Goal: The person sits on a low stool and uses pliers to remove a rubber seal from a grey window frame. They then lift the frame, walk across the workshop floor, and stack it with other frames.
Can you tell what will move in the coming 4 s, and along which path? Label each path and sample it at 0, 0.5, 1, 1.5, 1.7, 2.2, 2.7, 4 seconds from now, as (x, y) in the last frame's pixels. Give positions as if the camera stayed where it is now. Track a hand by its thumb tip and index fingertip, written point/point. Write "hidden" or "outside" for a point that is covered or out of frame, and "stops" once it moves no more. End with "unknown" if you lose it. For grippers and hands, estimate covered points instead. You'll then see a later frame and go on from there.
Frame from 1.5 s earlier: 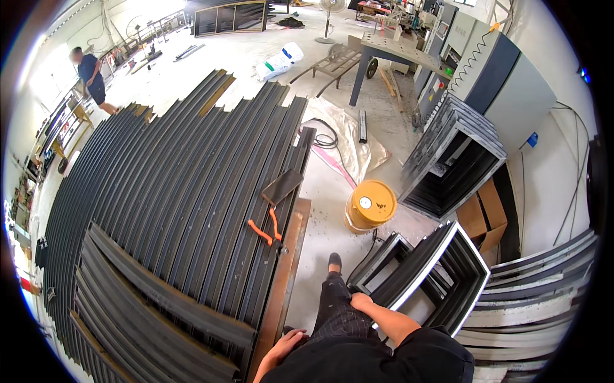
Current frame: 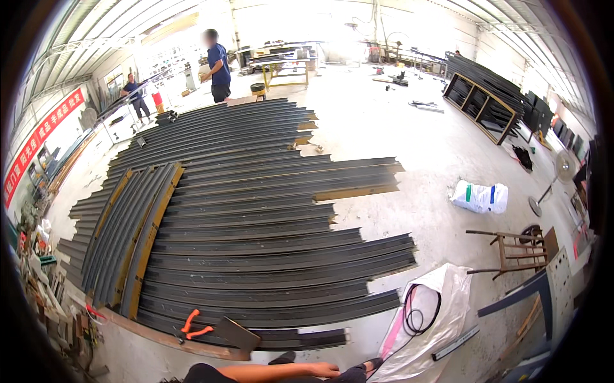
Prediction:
left hand: (339, 376)/(337, 375) (424, 352)/(417, 354) (461, 300)/(455, 306) (454, 251)/(448, 256) (462, 215)/(458, 220) (458, 170)/(454, 174) (454, 138)/(452, 142) (491, 127)/(489, 128)
right hand: outside (435, 366)/(432, 368) (467, 321)/(465, 323) (462, 297)/(462, 299) (476, 258)/(475, 260) (467, 202)/(467, 204) (466, 195)/(466, 197) (493, 170)/(492, 170)

